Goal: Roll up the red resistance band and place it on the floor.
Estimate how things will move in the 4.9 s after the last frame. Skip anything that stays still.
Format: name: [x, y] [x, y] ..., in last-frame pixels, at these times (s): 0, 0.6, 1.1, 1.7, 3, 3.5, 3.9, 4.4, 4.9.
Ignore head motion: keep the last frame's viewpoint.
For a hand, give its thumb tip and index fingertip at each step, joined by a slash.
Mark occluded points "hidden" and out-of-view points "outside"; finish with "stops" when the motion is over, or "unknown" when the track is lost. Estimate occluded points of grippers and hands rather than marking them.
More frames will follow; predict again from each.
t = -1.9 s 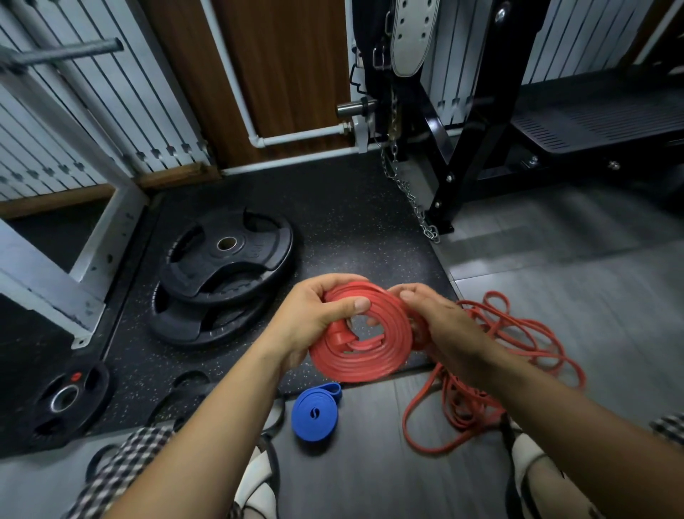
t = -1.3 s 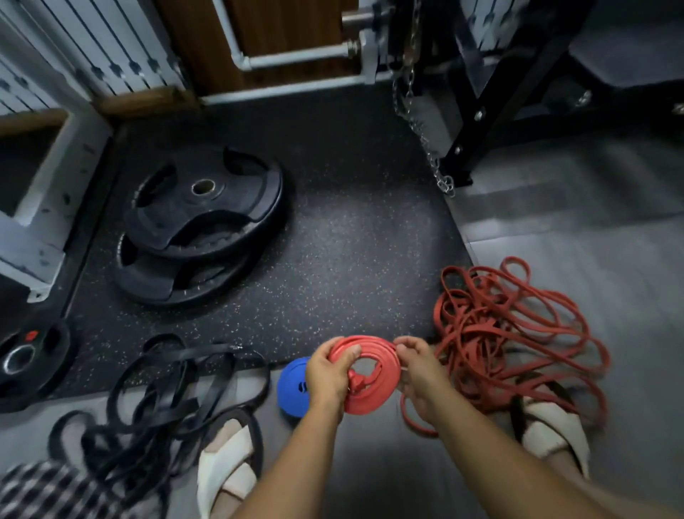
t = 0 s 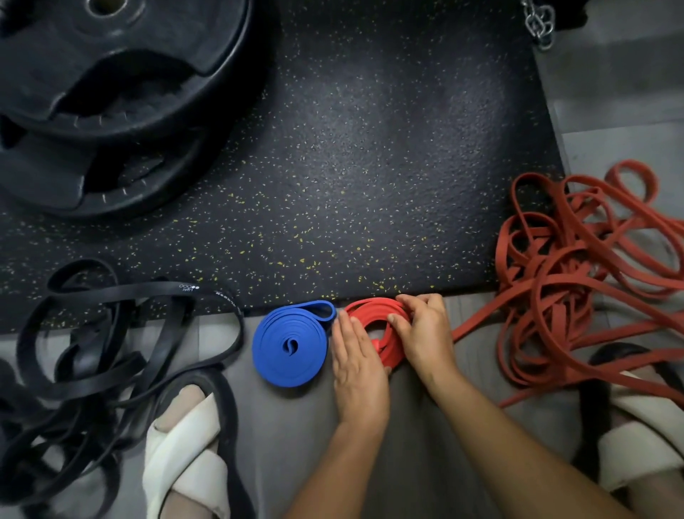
loosely coiled red resistance band: [376, 330] [377, 328] [379, 333] [395, 440] stops
long red resistance band: [577, 289] [577, 289] [568, 284] [647, 292] outside outside hidden outside outside
left hand: [387, 399]/[354, 331] [381, 386]/[370, 327] [403, 367]/[381, 300] [492, 387]/[468, 317] unknown
right hand: [390, 314]/[399, 292] [386, 317]/[408, 298] [498, 297]/[513, 271] outside unknown

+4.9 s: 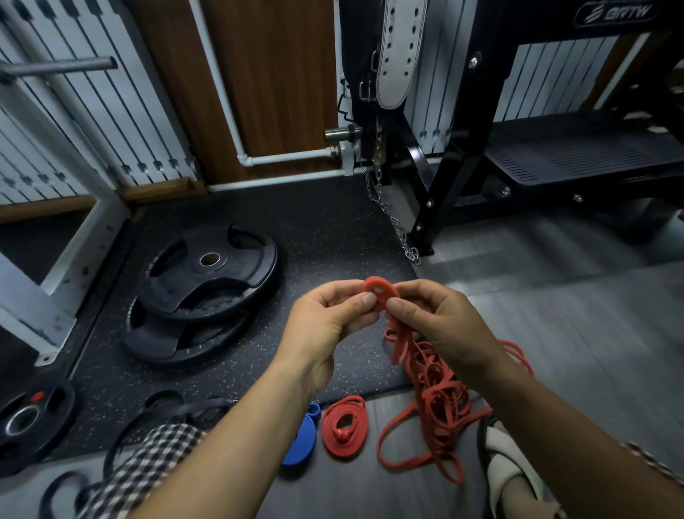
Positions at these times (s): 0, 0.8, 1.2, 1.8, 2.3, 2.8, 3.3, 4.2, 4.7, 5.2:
long red resistance band: [379, 292] [386, 286] [392, 289] [387, 286] [386, 307] [388, 281] [386, 313] [389, 301] stops
left hand: [376, 300]/[377, 287] [377, 295]/[380, 282] [384, 303]/[388, 288] [382, 296]/[383, 279] [380, 312]/[389, 294] [376, 288]/[383, 278] [382, 313]/[390, 294] [381, 301]/[384, 283] [383, 301]/[388, 284] [384, 309]/[389, 286]
right hand: [384, 304]/[379, 291] [391, 296]/[384, 278] [392, 293]/[383, 280] [386, 303]/[383, 282] [392, 314]/[383, 301] [392, 295]/[387, 278] [390, 315]/[382, 305] [397, 307]/[390, 292] [400, 299]/[391, 289] [398, 312]/[392, 295]

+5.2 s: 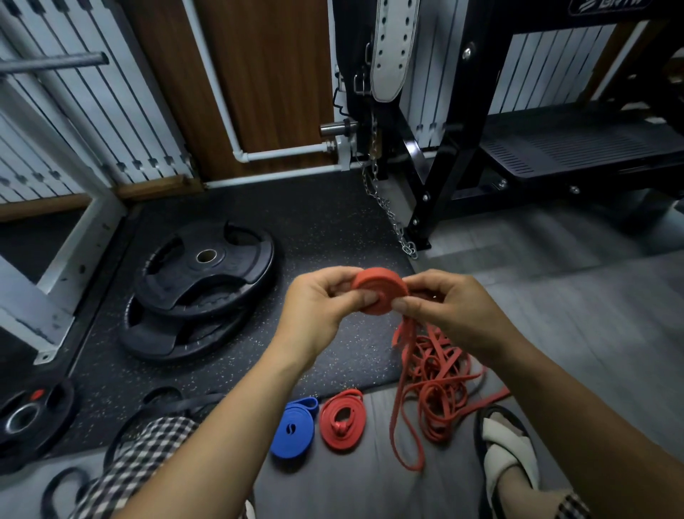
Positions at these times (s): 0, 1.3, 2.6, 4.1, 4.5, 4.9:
long red resistance band: [379, 290] [386, 299] [375, 279] [377, 311] [371, 289] [371, 309]
left hand: [375, 301]/[380, 279] [376, 296]/[379, 272] [367, 274]/[373, 260] [381, 308]/[385, 293] [367, 278]/[374, 266] [379, 303]/[385, 276]
right hand: [389, 304]/[384, 287] [398, 302]/[387, 290] [389, 291]/[383, 276] [401, 309]/[402, 300] [385, 299]/[382, 278] [383, 313]/[377, 303]

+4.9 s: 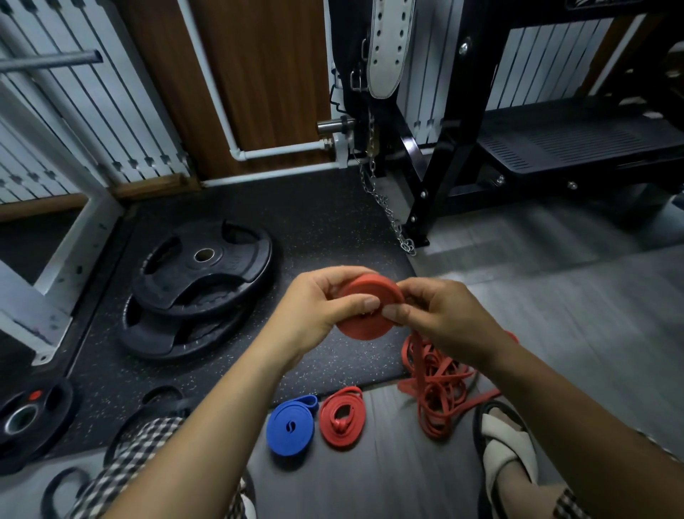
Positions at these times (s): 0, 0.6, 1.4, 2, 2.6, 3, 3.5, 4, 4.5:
long red resistance band: [369, 306] [349, 276] [352, 286] [348, 277] [358, 304] [355, 286] [356, 288] [354, 298] [367, 305]
left hand: [376, 300]/[382, 273] [348, 268]/[347, 246] [356, 279]/[361, 260] [349, 261]/[350, 246] [359, 288]/[363, 267] [346, 266]/[353, 257] [355, 270]/[358, 259] [360, 272]/[363, 260] [373, 280]/[377, 274]
right hand: [380, 310]/[375, 300] [377, 308]/[370, 292] [383, 328]/[374, 302] [363, 281]/[356, 272] [370, 301]/[361, 291] [367, 289]/[362, 277] [370, 293]/[368, 277] [372, 294]/[363, 283] [382, 298]/[374, 288]

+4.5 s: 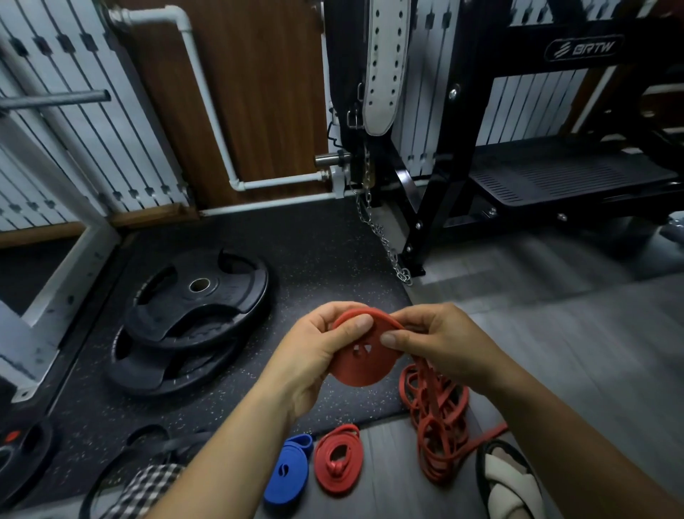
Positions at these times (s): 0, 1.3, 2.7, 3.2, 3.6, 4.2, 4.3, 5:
long red resistance band: [364, 346] [365, 340] [347, 325] [366, 341] [355, 320] [358, 315] [353, 305] [357, 335]
left hand: [370, 320]/[374, 313] [372, 322]/[368, 306] [326, 289]/[330, 285] [370, 320]/[370, 308] [340, 294]/[338, 288] [356, 286]/[354, 279] [342, 274]/[342, 270] [364, 310]/[361, 299]
right hand: [379, 338]/[371, 327] [382, 339]/[374, 327] [361, 332]/[356, 318] [382, 338]/[379, 323] [380, 318]/[376, 305] [387, 317]/[379, 303] [384, 319]/[377, 307] [376, 320]/[363, 301]

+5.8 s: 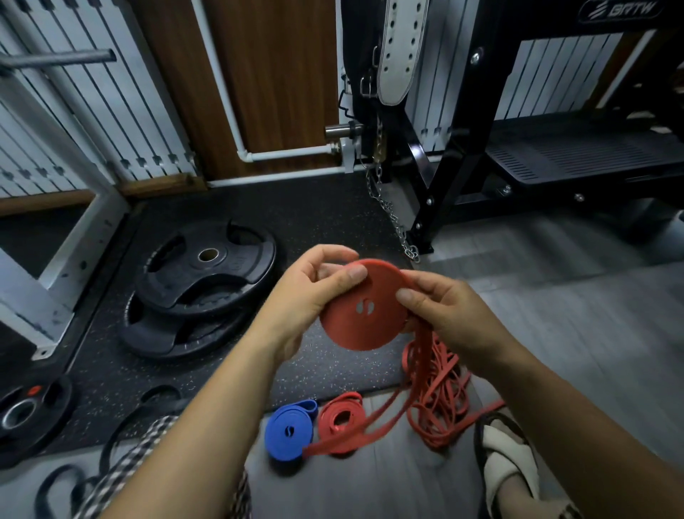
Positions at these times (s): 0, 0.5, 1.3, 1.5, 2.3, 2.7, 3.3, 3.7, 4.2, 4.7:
long red resistance band: [364, 305] [360, 290] [352, 300] [355, 301] [358, 305] [365, 332] [343, 300] [301, 278] [304, 289] [341, 321]
left hand: [367, 275]/[366, 262] [353, 253]/[356, 247] [341, 251]/[345, 256] [336, 258]/[343, 264] [339, 256]/[350, 274] [386, 287]/[386, 289] [338, 251]/[343, 256] [284, 230]/[291, 240] [299, 241]/[305, 247] [370, 287]/[369, 282]
right hand: [392, 293]/[377, 273] [396, 279]/[378, 280] [385, 288]/[370, 293] [384, 286]/[369, 289] [386, 290]/[371, 286] [386, 300]/[373, 294] [387, 307]/[377, 299] [420, 348]/[401, 329] [442, 330]/[438, 321] [376, 312]/[362, 297]

